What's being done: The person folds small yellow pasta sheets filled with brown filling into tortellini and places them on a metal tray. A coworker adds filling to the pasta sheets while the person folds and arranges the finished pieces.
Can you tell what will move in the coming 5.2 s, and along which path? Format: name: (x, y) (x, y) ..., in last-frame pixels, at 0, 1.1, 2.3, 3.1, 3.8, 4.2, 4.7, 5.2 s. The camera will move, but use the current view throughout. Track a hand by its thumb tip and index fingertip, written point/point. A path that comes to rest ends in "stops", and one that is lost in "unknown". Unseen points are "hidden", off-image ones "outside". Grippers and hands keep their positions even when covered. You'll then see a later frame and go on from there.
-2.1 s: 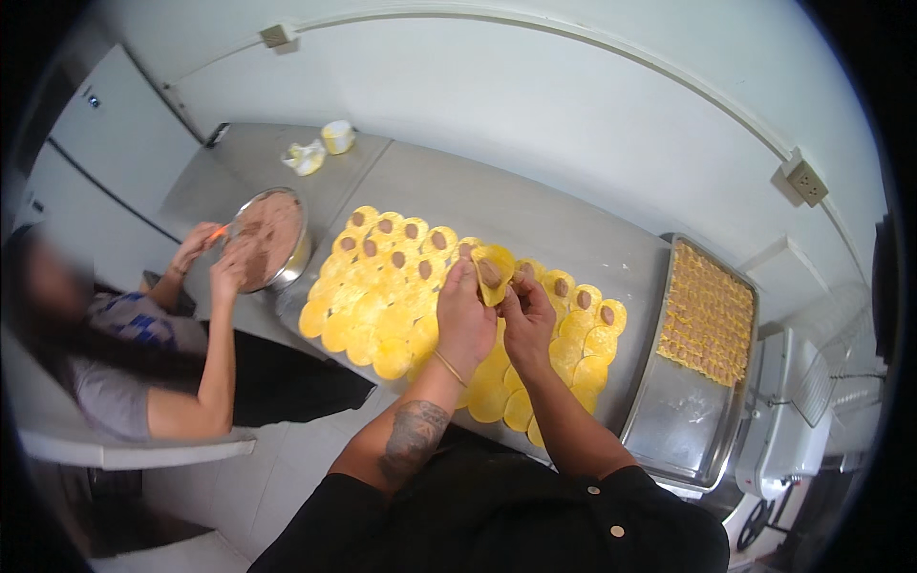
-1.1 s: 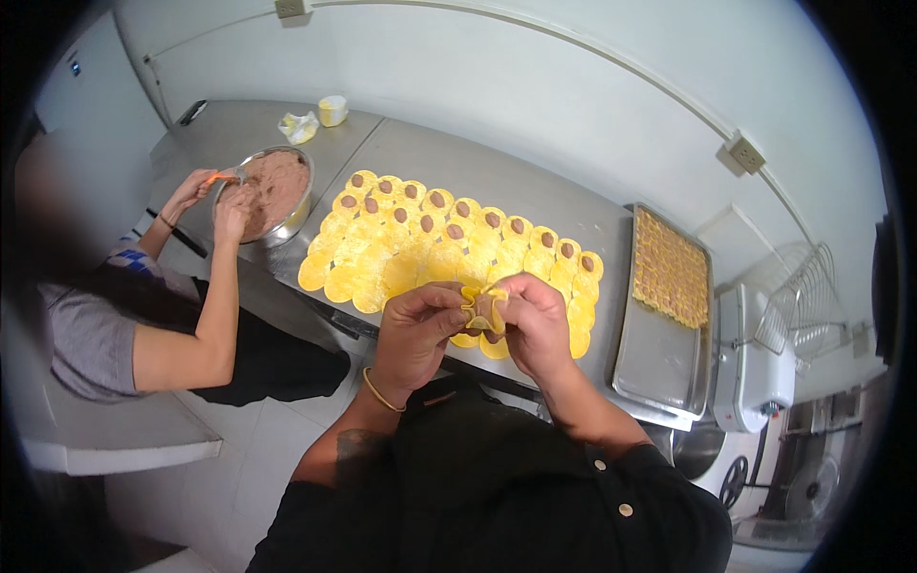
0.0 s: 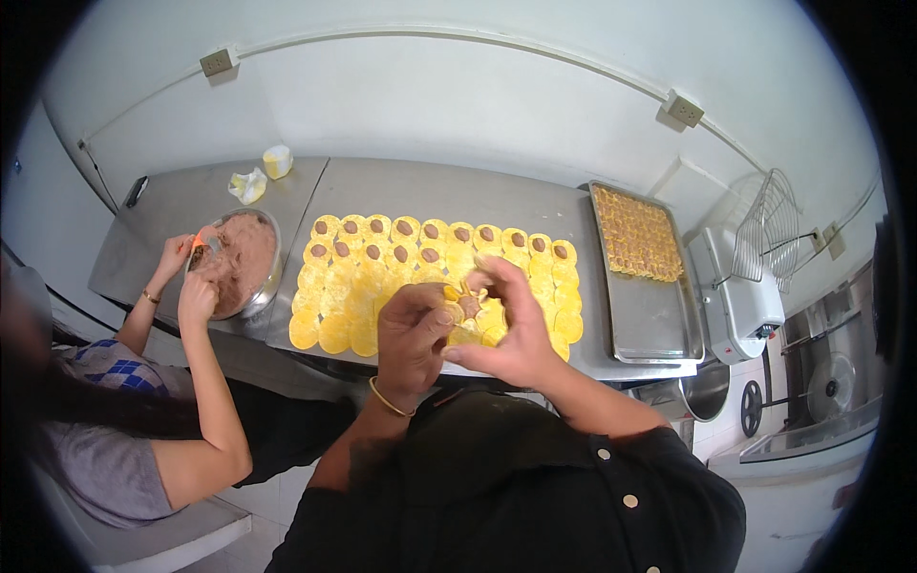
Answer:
yellow pasta wrapper with filling: (467, 305) (580, 314) (673, 286) (679, 279) stops
yellow pasta wrapper with filling: (562, 252) (562, 252) (562, 252) (562, 252) (561, 232) (559, 230) (584, 245) (587, 250)
left hand: (446, 316)/(447, 301) (535, 301)/(562, 295) (671, 297)/(663, 294) (656, 311)/(654, 314) (571, 287)/(573, 292) (568, 260)/(566, 259) (577, 252)/(579, 246) (577, 247)/(572, 235)
right hand: (453, 340)/(473, 277) (566, 312)/(573, 287) (675, 293)/(677, 283) (667, 305)/(670, 294) (581, 239)/(573, 230) (565, 251)/(560, 241) (585, 265)/(586, 256) (586, 261)/(574, 254)

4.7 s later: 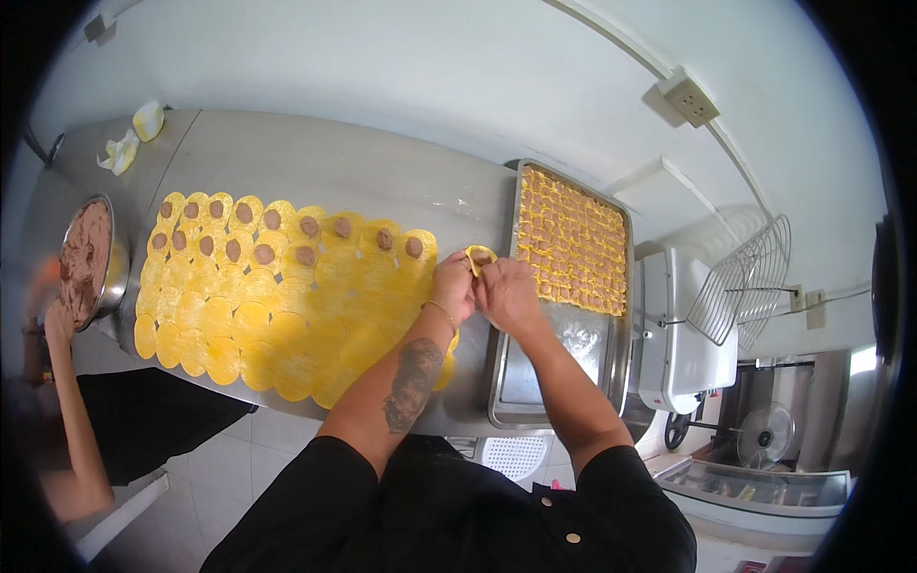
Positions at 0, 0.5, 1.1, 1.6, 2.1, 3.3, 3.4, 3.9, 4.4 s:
yellow pasta wrapper with filling: (480, 259) (456, 290) (288, 406) (232, 485) (200, 479) (193, 445) (195, 437) (197, 456) (357, 468)
left hand: (477, 258)/(482, 250) (438, 288)/(442, 261) (254, 408)/(264, 381) (223, 473)/(210, 462) (198, 465)/(179, 456) (184, 439)/(190, 416) (189, 443)/(195, 418) (191, 443)/(204, 424) (290, 436)/(351, 416)
right hand: (479, 282)/(484, 271) (463, 298)/(451, 280) (319, 400)/(314, 371) (250, 457)/(245, 438) (234, 480)/(240, 475) (172, 433)/(173, 401) (168, 433)/(177, 393) (178, 471)/(176, 413) (331, 460)/(341, 443)

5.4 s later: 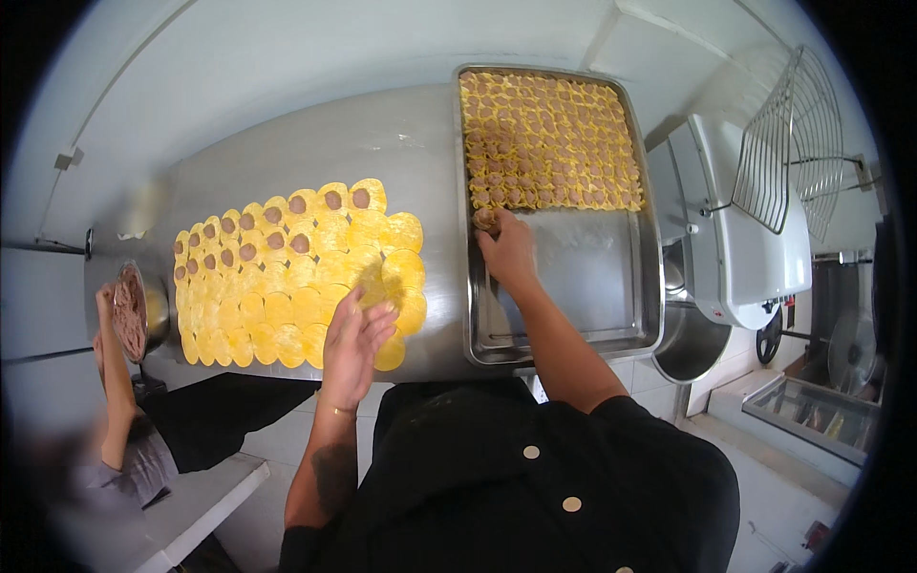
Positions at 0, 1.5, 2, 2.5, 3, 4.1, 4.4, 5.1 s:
yellow pasta wrapper with filling: (362, 198) (390, 176) (384, 174) (367, 193) (280, 311) (171, 430) (170, 427) (184, 432)
left hand: (357, 306)/(366, 288) (351, 262)/(367, 256) (388, 197)/(392, 186) (352, 194)/(360, 176) (277, 302)/(278, 286) (189, 405)/(183, 403) (184, 406)/(177, 397) (193, 405)/(186, 399)
right hand: (485, 231)/(493, 218) (430, 194)/(428, 185) (400, 188)/(400, 182) (399, 210)/(397, 195) (309, 277)/(301, 271) (210, 402)/(208, 387) (211, 416)/(204, 406) (220, 418)/(224, 414)

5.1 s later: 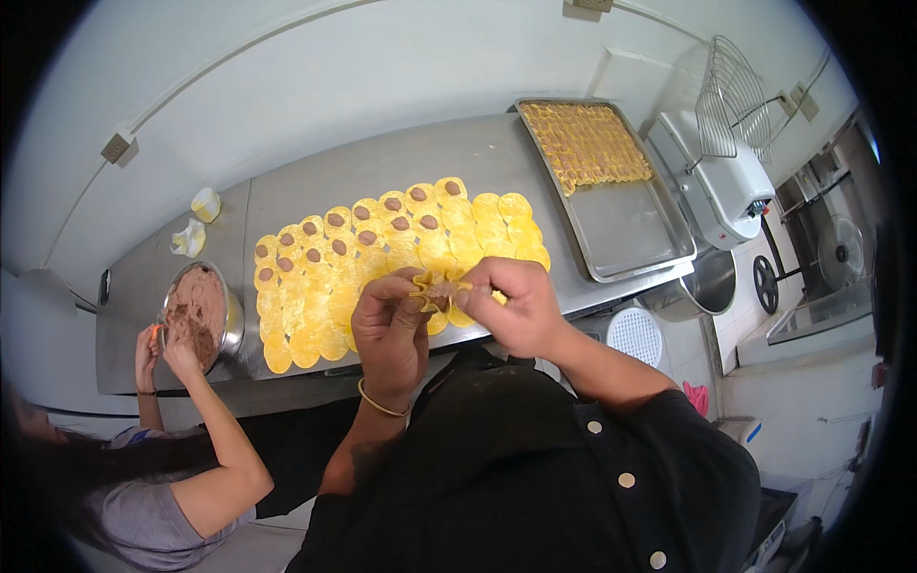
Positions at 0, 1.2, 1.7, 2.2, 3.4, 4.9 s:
yellow pasta wrapper with filling: (441, 292) (517, 241) (605, 208) (601, 214) (577, 185) (577, 185)
yellow pasta wrapper with filling: (453, 188) (453, 188) (453, 188) (453, 188) (453, 188) (504, 179)
left hand: (415, 297)/(410, 287) (495, 258)/(500, 241) (567, 221)/(573, 213) (577, 192)/(578, 200) (464, 245)/(464, 233) (490, 180)/(494, 170)
right hand: (460, 298)/(466, 290) (485, 257)/(495, 212) (584, 221)/(583, 199) (598, 229)/(601, 205) (486, 186)/(470, 182) (521, 183)/(509, 175)

